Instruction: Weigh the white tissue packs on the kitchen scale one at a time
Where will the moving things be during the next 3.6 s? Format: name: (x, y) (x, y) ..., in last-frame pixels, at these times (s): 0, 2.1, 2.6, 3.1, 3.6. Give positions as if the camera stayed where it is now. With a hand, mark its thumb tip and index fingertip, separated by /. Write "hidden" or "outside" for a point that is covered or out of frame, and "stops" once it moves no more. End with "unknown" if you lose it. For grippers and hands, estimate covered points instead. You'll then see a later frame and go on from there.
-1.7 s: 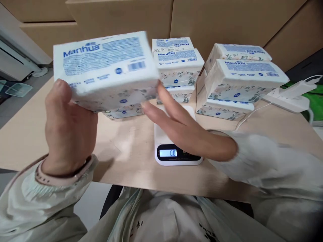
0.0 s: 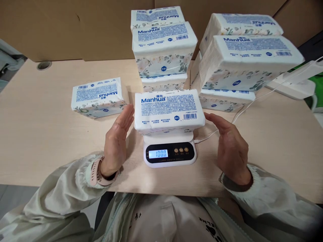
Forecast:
white Manhua tissue pack: (98, 98) (138, 90) (170, 114) stops
right hand: (223, 131)/(209, 115) (188, 113)/(161, 73) (217, 125)/(215, 99) (226, 125)/(225, 104) (226, 128)/(218, 105)

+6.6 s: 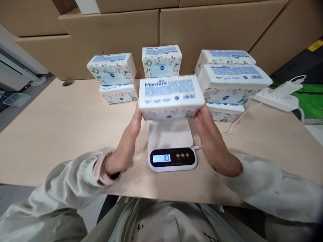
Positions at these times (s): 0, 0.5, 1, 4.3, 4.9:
white Manhua tissue pack: (171, 97) (172, 119) stops
white Manhua tissue pack: (166, 99) (166, 99) (166, 99) (169, 108) (174, 117)
left hand: (137, 119)/(154, 93) (136, 145)/(139, 118) (135, 144)/(142, 118) (136, 133)/(153, 113) (122, 125)/(138, 115)
right hand: (193, 117)/(194, 91) (206, 139)/(208, 115) (205, 140)/(204, 118) (197, 124)/(192, 98) (213, 139)/(213, 117)

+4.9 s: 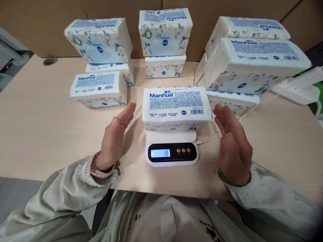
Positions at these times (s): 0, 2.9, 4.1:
white Manhua tissue pack: (165, 32) (172, 69) (169, 85)
right hand: (221, 135)/(227, 109) (225, 80)/(211, 45) (247, 149)/(232, 107)

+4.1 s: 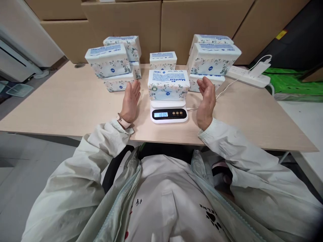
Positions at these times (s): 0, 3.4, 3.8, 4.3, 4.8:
white Manhua tissue pack: (163, 61) (172, 77) (170, 83) stops
left hand: (128, 82)/(141, 78) (147, 73)/(157, 66) (136, 72)/(143, 70) (130, 79)/(143, 73) (129, 79)/(144, 75)

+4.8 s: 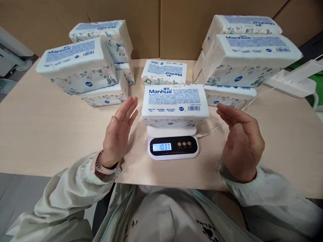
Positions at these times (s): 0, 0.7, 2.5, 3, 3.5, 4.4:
white Manhua tissue pack: (175, 105) (175, 105) (167, 46) (168, 34) stops
white Manhua tissue pack: (250, 60) (250, 60) (250, 60) (250, 60) (207, 70) (178, 102)
left hand: (109, 115)/(134, 98) (129, 119)/(137, 100) (147, 50)/(148, 43) (195, 31)/(202, 31) (141, 102)/(162, 69) (128, 130)/(133, 95)
right hand: (232, 126)/(228, 107) (224, 125)/(217, 108) unknown

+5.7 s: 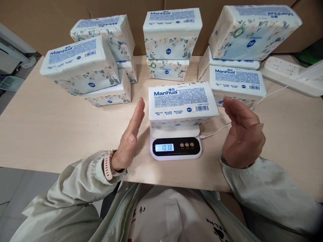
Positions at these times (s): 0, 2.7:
white Manhua tissue pack: (236, 85) (182, 102)
left hand: (132, 139)/(144, 102) (146, 123)/(160, 109)

